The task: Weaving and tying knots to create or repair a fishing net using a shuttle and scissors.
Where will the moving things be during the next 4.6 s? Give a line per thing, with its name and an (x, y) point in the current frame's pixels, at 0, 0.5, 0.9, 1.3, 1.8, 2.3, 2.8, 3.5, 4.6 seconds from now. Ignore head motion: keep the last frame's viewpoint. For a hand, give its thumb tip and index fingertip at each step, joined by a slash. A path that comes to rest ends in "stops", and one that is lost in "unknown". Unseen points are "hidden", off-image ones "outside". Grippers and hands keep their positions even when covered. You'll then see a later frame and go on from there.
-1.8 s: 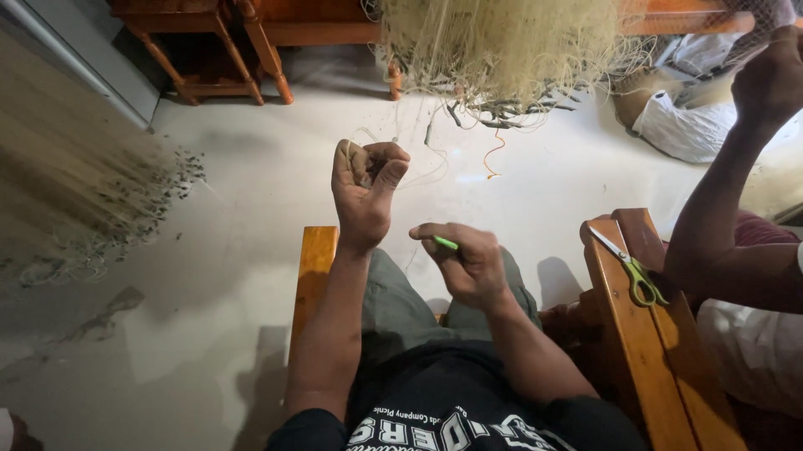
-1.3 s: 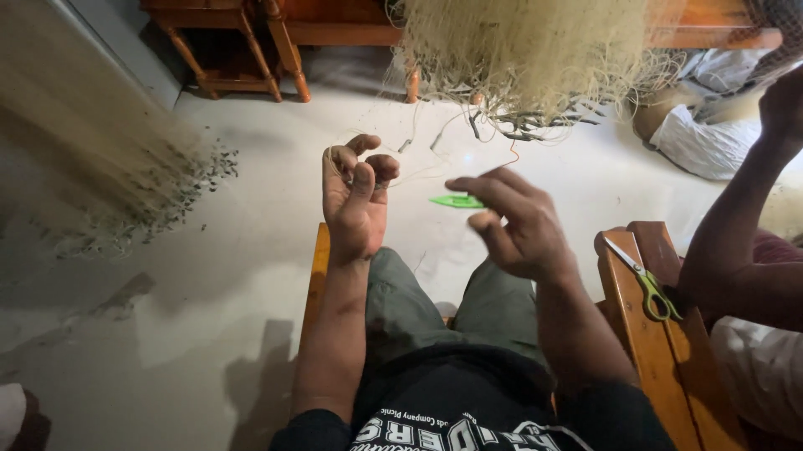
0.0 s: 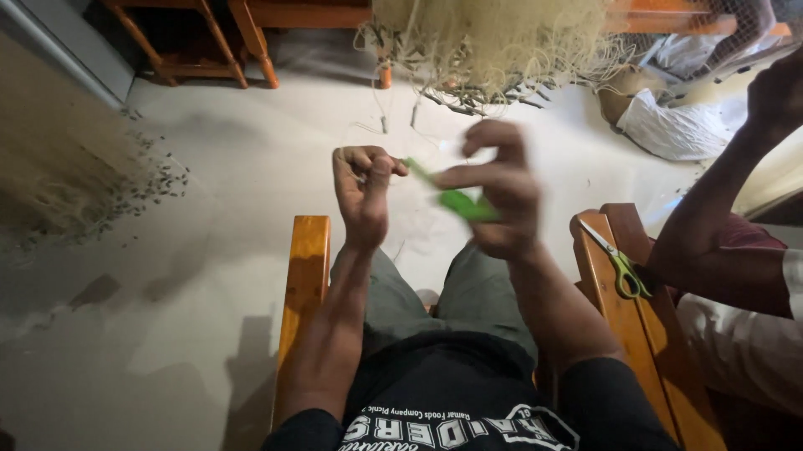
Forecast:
green netting shuttle: (449, 195) (548, 288) (475, 121) (454, 114) (423, 143) (475, 126) (452, 127) (440, 104) (429, 157)
net line with metal sinkers: (370, 169) (362, 179) (347, 169) (346, 172) (353, 171) (356, 175) (360, 184) (363, 190) (370, 175)
left hand: (381, 161)/(365, 167) (395, 163)/(352, 172) (343, 150)/(346, 172) (341, 153)/(346, 175) (353, 154)/(351, 176) (361, 162)/(347, 176) (369, 175)/(351, 187) (374, 181)/(358, 195) (367, 152)/(364, 173)
right hand: (454, 197)/(447, 179) (549, 294)/(528, 267) (435, 140)/(425, 149) (405, 133)/(409, 147) (398, 157)/(385, 136) (468, 149)/(466, 125) (420, 149)/(409, 155) (411, 108)/(396, 104) (410, 165)/(414, 142)

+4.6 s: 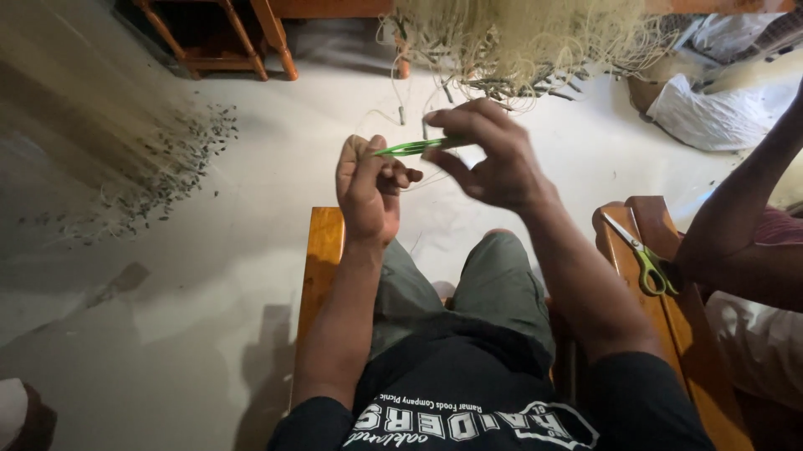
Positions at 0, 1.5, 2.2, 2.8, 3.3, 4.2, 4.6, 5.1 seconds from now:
green netting shuttle: (439, 144) (609, 276) (490, 310) (491, 129) (426, 210) (467, 290) (448, 187) (433, 182)
net line with metal sinkers: (380, 163) (402, 154) (383, 153) (387, 152) (414, 157) (408, 161) (429, 180) (408, 155)
left hand: (377, 140)/(374, 162) (418, 139)/(412, 146) (402, 143)/(381, 150) (384, 130)/(385, 148) (424, 142)/(424, 158) (437, 149)/(411, 166) (445, 204)/(438, 167) (404, 144)/(413, 150)
right hand: (420, 153)/(424, 129) (607, 319)/(629, 272) (497, 297)/(484, 289) (449, 130)/(445, 125) (429, 205)/(423, 213) (477, 297)/(467, 293) (464, 211)/(465, 185) (542, 208)/(551, 196)

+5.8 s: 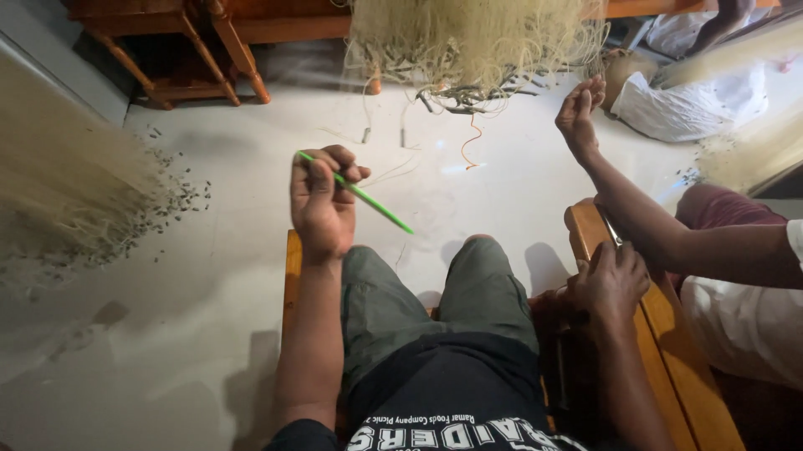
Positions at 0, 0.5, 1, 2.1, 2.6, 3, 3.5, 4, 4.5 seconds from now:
green netting shuttle: (356, 192) (272, 194) (300, 196) (333, 208) (332, 207) (331, 209) (330, 204) (358, 179) (327, 170)
green-handled scissors: (619, 247) (614, 254) (601, 263) (410, 166) (403, 164) (400, 165) (460, 166) (584, 254) (606, 278)
net line with metal sinkers: (330, 173) (241, 166) (277, 180) (315, 186) (317, 189) (318, 190) (312, 178) (334, 155) (304, 150)
left hand: (315, 162)/(329, 170) (220, 160)/(237, 172) (266, 172)/(279, 177) (310, 180)/(322, 186) (311, 180)/(322, 186) (308, 181)/(321, 187) (298, 165)/(312, 171) (315, 138)/(325, 145) (283, 131)/(293, 131)
right hand: (579, 265)/(607, 243) (617, 277)/(618, 258) (598, 288)/(611, 293) (449, 161)/(422, 143) (443, 154)/(415, 142) (439, 155)/(412, 142) (472, 165)/(474, 140) (595, 281)/(596, 259) (618, 304)/(618, 284)

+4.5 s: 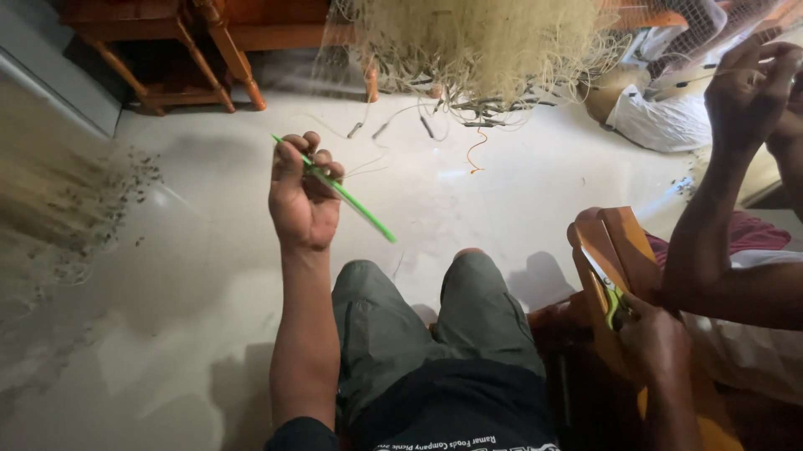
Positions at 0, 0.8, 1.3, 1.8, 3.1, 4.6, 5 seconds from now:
green netting shuttle: (334, 187) (475, 199) (567, 199) (649, 197) (522, 218) (625, 222) (670, 232)
net line with metal sinkers: (311, 167) (458, 184) (479, 174) (404, 160) (469, 196) (424, 180) (452, 181)
left hand: (290, 148)/(300, 147) (449, 180)/(459, 182) (443, 157)/(460, 163) (242, 105)/(264, 95) (461, 208)/(462, 201) (239, 107)/(241, 111) (291, 145)/(285, 143)
right hand: (622, 317)/(622, 296) (488, 213)/(496, 193) (541, 179)/(512, 152) (649, 162)/(620, 150) (484, 201)/(471, 174) (618, 194)/(596, 187) (665, 195)/(645, 196)

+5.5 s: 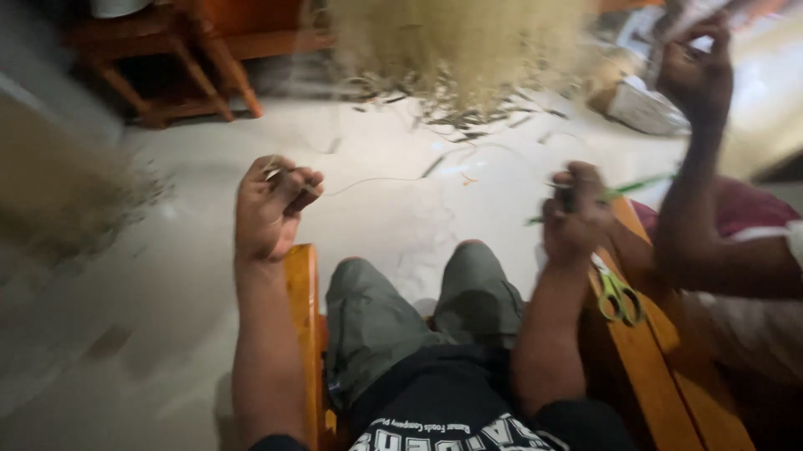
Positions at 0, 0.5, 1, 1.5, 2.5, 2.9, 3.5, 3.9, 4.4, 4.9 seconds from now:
green netting shuttle: (602, 197) (549, 193) (559, 212) (562, 198) (533, 187) (520, 199) (520, 214) (528, 214) (517, 208) (516, 219)
net line with metal sinkers: (420, 175) (364, 189) (480, 137) (437, 166) (408, 184) (400, 196) (424, 163) (455, 198) (446, 202) (433, 194)
left hand: (294, 174)/(288, 167) (349, 174)/(340, 167) (450, 108)/(463, 96) (350, 141)/(344, 136) (327, 189)/(315, 177) (318, 191)/(304, 181) (333, 169)/(347, 160) (444, 170)/(461, 154) (427, 189)/(428, 180) (401, 171)/(408, 154)
right hand: (588, 172)/(577, 168) (534, 169)/(518, 168) (531, 175)/(503, 143) (567, 170)/(550, 153) (483, 165)/(517, 174) (472, 180)/(504, 160) (468, 200)/(500, 168) (472, 193)/(497, 172) (477, 187)/(471, 193) (462, 206)/(483, 192)

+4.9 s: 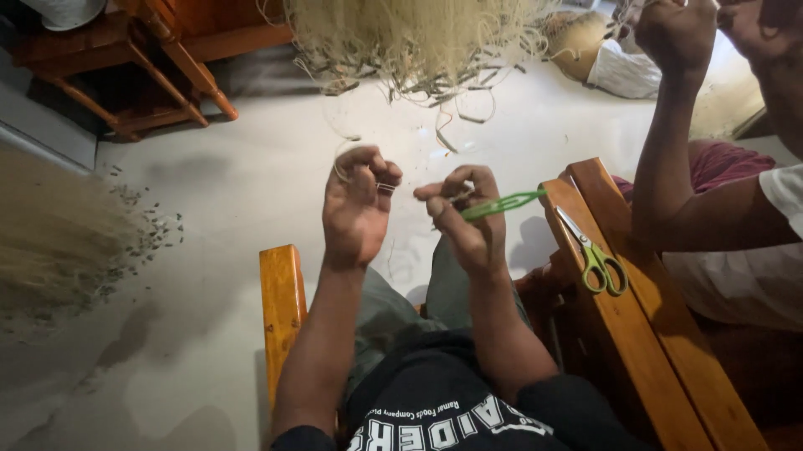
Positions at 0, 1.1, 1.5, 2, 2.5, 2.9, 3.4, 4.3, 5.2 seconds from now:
green netting shuttle: (487, 208) (602, 175) (424, 193) (505, 173) (494, 184) (485, 194) (478, 187) (487, 200) (466, 205)
net line with metal sinkers: (401, 189) (379, 163) (368, 203) (389, 154) (359, 166) (351, 182) (386, 186) (370, 182) (320, 180)
left hand: (367, 168)/(372, 150) (233, 158)/(231, 156) (347, 201)/(327, 187) (324, 176)/(313, 179) (272, 171)/(256, 168) (261, 181)/(243, 173) (329, 186)/(317, 179) (287, 149)/(296, 137) (213, 149)/(207, 146)
right hand: (431, 199)/(452, 183) (576, 138)/(581, 139) (444, 155)/(381, 177) (499, 146)/(488, 150) (445, 173)/(453, 169) (434, 192)/(447, 164) (449, 167)/(448, 165) (465, 176)/(443, 169) (439, 183)/(421, 178)

